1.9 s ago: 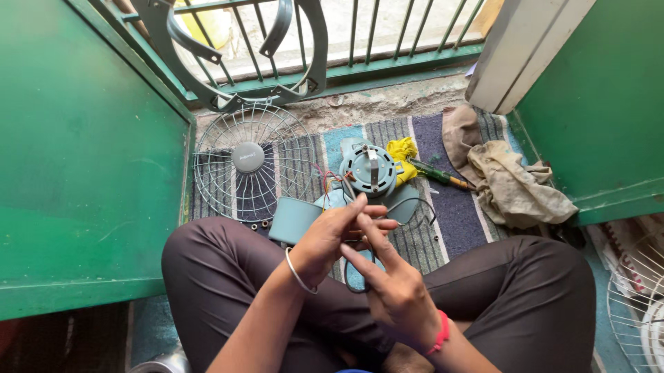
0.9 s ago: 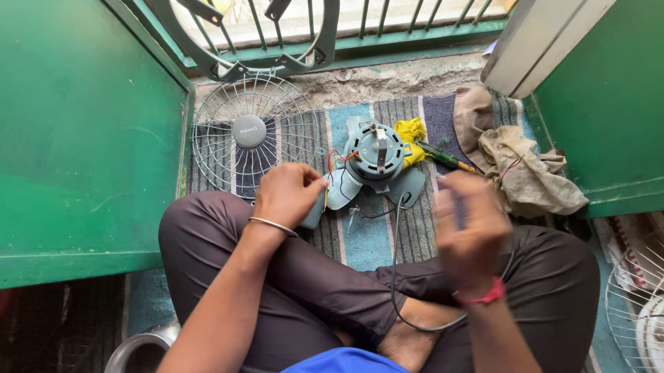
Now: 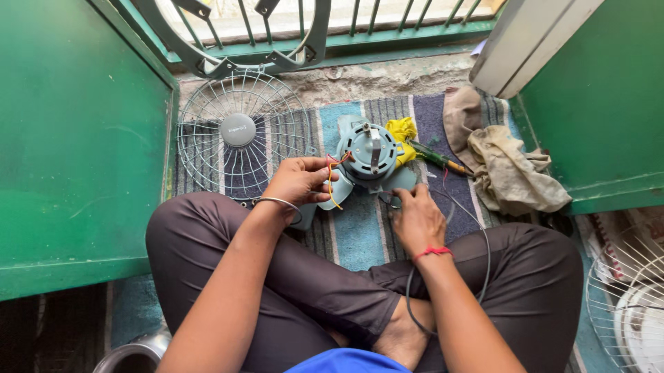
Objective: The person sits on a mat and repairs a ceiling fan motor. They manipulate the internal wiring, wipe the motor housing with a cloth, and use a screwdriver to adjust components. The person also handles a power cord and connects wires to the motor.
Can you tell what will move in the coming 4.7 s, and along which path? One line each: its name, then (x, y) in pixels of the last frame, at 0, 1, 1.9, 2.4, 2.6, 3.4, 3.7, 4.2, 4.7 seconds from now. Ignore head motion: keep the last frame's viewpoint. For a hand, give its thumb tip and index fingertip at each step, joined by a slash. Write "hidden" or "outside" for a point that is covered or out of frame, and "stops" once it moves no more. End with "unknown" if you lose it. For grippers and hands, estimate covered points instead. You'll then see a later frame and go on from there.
dark grey power cord: (417, 321) (397, 309) (401, 302) (402, 304) (403, 305) (420, 305) (419, 311) (423, 317) (417, 319)
fan motor with blades and wires: (369, 154) (346, 142) (339, 139) (338, 139) (340, 139) (385, 144) (404, 146) (410, 149) (405, 149)
left hand: (325, 169)/(334, 166) (305, 161)/(309, 164) (302, 172)/(306, 177) (299, 172)/(309, 172) (304, 181)/(308, 172) (326, 172)/(324, 162) (327, 185)/(331, 191) (335, 197)/(330, 179) (336, 181)/(334, 184)
right hand: (396, 215)/(399, 196) (316, 188)/(317, 181) (317, 180)/(304, 167) (324, 181)/(312, 166) (321, 183)/(314, 168) (339, 182)/(341, 177) (350, 176)/(347, 177) stops

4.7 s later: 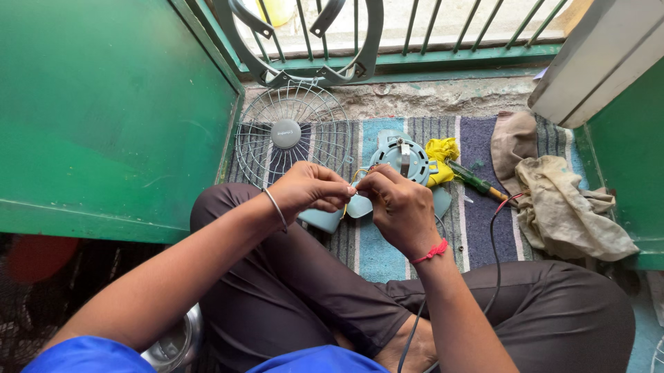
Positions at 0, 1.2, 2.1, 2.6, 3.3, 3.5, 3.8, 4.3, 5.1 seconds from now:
dark grey power cord: (410, 338) (407, 348) (407, 349) (404, 349) (423, 333) (434, 337) (466, 299) (433, 350) (432, 337)
blue-grey cylindrical motor cover: (322, 218) (322, 218) (322, 218) (322, 218) (322, 218) (322, 218) (322, 218) (322, 218) (325, 194)
fan motor with blades and wires: (400, 162) (397, 162) (397, 164) (395, 162) (389, 165) (387, 167) (381, 163) (376, 164) (390, 160)
left hand: (353, 188)/(352, 192) (344, 183)/(341, 194) (347, 187)/(348, 191) (355, 201)/(351, 207) (345, 159)/(350, 162) (351, 176)/(364, 173) (361, 188)/(372, 196) (364, 189)/(373, 201) (333, 210)/(299, 169)
right hand: (367, 187)/(361, 187) (369, 190)/(359, 188) (367, 193)/(360, 191) (365, 192)/(359, 192) (406, 189)/(409, 176) (421, 194)/(421, 189) (357, 252)/(357, 247) (400, 233)/(409, 218) (467, 230)/(513, 202)

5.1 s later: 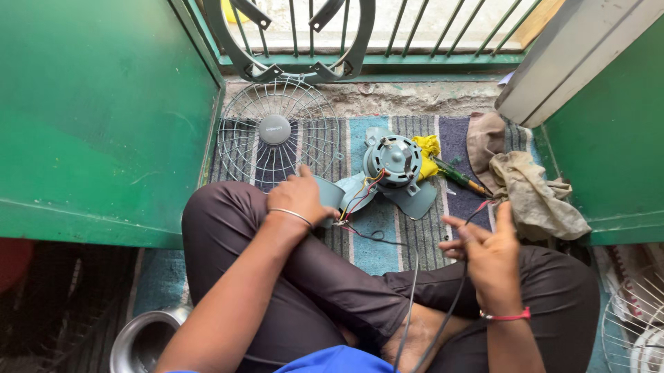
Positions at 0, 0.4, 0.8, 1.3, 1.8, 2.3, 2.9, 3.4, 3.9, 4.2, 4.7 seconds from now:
dark grey power cord: (441, 326) (411, 347) (398, 334) (420, 321) (379, 312) (369, 307) (397, 280) (376, 280) (356, 280) (363, 288) (361, 319)
blue-grey cylindrical motor cover: (325, 197) (329, 164) (355, 193) (356, 193) (337, 182) (317, 185) (352, 165) (342, 165) (352, 173) (362, 178) (369, 192)
left hand: (335, 212)/(298, 173) (311, 175)/(310, 142) (309, 193)/(352, 161) (326, 195)/(353, 161) (304, 166)/(343, 147) (285, 148)/(332, 147) (309, 152)/(340, 138) (306, 151)/(345, 130) (311, 164)/(350, 143) (327, 166)/(356, 153) (352, 177)/(368, 160)
right hand: (467, 224)/(502, 199) (468, 224)/(464, 209) (431, 237)/(422, 231) (418, 216)/(409, 195) (370, 200)/(357, 179) (334, 193)/(334, 189) (369, 164)/(361, 152) (339, 168)/(330, 158) (351, 158)/(347, 150) (371, 159)/(366, 152) (422, 190)/(395, 191)

